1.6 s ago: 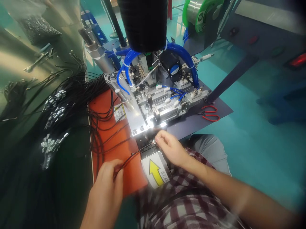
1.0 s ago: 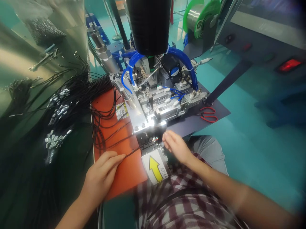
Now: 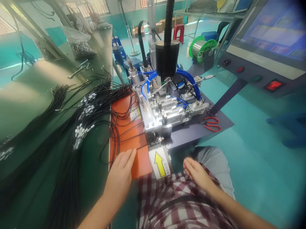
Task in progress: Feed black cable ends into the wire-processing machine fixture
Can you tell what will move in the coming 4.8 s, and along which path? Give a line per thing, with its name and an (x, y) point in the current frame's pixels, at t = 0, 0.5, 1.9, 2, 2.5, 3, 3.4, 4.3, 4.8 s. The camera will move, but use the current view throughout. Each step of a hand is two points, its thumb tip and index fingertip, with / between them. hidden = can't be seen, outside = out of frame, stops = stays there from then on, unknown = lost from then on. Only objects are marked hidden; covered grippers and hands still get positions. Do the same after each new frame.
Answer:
black cable: (137, 149) (136, 134) (127, 143) stops
black cable: hidden hidden outside outside (164, 174) (158, 148) (155, 151) (152, 150) (150, 147)
left hand: (125, 165)/(135, 152) (128, 146)/(134, 136) (111, 147)/(121, 137) (100, 155)/(113, 148) (162, 178)/(164, 186) (157, 149)/(160, 155) (155, 150)/(156, 159) (153, 150)/(150, 158) (150, 148)/(148, 158)
right hand: (183, 160)/(185, 170) (180, 166)/(184, 177) outside outside (168, 169)/(168, 177) (165, 144)/(163, 150) (158, 147)/(158, 152) (156, 148)/(156, 151) (159, 150)/(151, 148)

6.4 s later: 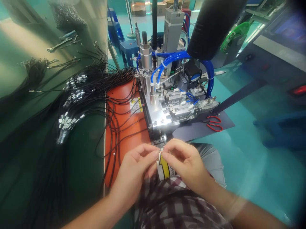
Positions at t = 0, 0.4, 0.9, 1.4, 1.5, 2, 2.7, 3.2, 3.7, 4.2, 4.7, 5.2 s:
black cable: (160, 154) (158, 155) (162, 153) (164, 157) (164, 157) (166, 163) (163, 153) (160, 152) (159, 151) (162, 153) (162, 152) (157, 146)
left hand: (161, 151)/(160, 156) (159, 150)/(156, 158) (164, 153)/(159, 158) (164, 156)/(160, 161) (164, 156)/(160, 161) (168, 162)/(163, 166) (166, 155)/(159, 160) (162, 151)/(157, 157) (159, 149)/(156, 154) (162, 152)/(158, 158) (162, 152)/(162, 153) (158, 145)/(154, 152)
right hand: (164, 154)/(166, 159) (158, 160)/(164, 166) (164, 153)/(168, 159) (166, 159)/(168, 162) (166, 161)/(168, 161) (170, 165)/(170, 169) (168, 152)/(167, 156) (162, 149)/(164, 152) (162, 151)/(164, 158) (167, 153)/(168, 157) (166, 150)/(169, 157) (164, 142)/(163, 145)

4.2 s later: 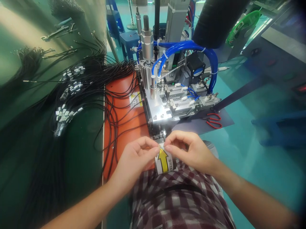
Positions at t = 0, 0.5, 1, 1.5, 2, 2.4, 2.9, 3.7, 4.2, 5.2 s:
black cable: (161, 147) (161, 146) (156, 141) (155, 141) (154, 142) (156, 144) (158, 147) (159, 147) (159, 146) (164, 139)
left hand: (161, 147)/(157, 152) (161, 147)/(161, 147) (157, 139)/(153, 146) (155, 138)/(151, 144) (154, 139)/(152, 146) (155, 140)/(153, 149) (158, 144)/(155, 154) (159, 146)/(155, 155) (159, 142)/(156, 150) (165, 135)/(161, 143)
right hand: (166, 147)/(167, 152) (165, 144)/(167, 151) (163, 136)/(162, 139) (158, 141)/(159, 145) (158, 145)/(160, 150) (161, 141)/(162, 146) (159, 144)/(162, 149) (161, 144)/(164, 149) (163, 140)/(163, 144) (166, 137)/(167, 141)

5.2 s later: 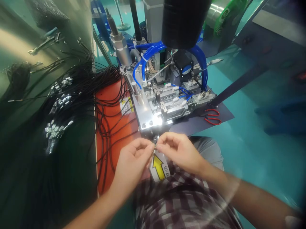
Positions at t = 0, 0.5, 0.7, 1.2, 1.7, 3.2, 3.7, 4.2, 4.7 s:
left hand: (156, 144)/(152, 153) (156, 145)/(154, 153) (157, 146)/(154, 154) (159, 149)/(155, 152) (158, 149)/(155, 153) (157, 147)/(154, 155) (156, 148)/(153, 157) stops

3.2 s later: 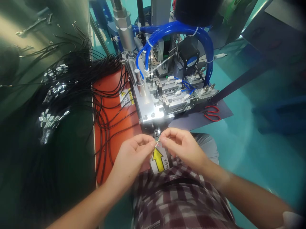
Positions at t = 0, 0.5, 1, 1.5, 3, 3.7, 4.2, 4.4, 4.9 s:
black cable: (157, 141) (156, 142) (156, 143) (157, 144) (158, 138) (158, 131) stops
left hand: (158, 140)/(155, 148) (157, 141)/(153, 149) (157, 141)/(153, 150) (159, 143)/(155, 150) (157, 140)/(158, 140) (147, 139)/(156, 133) stops
right hand: (159, 139)/(161, 143) (157, 144)/(161, 145) (158, 142)/(160, 145) (158, 140)/(161, 146) (162, 134)/(166, 140) (161, 129)/(165, 134) stops

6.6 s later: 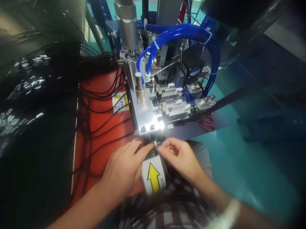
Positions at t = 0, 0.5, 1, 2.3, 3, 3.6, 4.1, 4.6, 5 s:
black cable: (155, 145) (155, 145) (154, 144) (155, 144) (138, 151) (141, 149) (155, 144) (123, 159) (121, 157)
left hand: (141, 153)/(152, 146) (142, 154)/(151, 146) (142, 153)/(152, 147) (141, 152)/(151, 146) (127, 160)/(136, 152) (128, 157)/(140, 148) (138, 152)/(152, 145) (111, 168)/(118, 161) (98, 165)/(116, 155)
right hand: (158, 147)/(162, 152) (162, 145)/(162, 150) (161, 138)/(161, 143) (159, 141)/(162, 146) stops

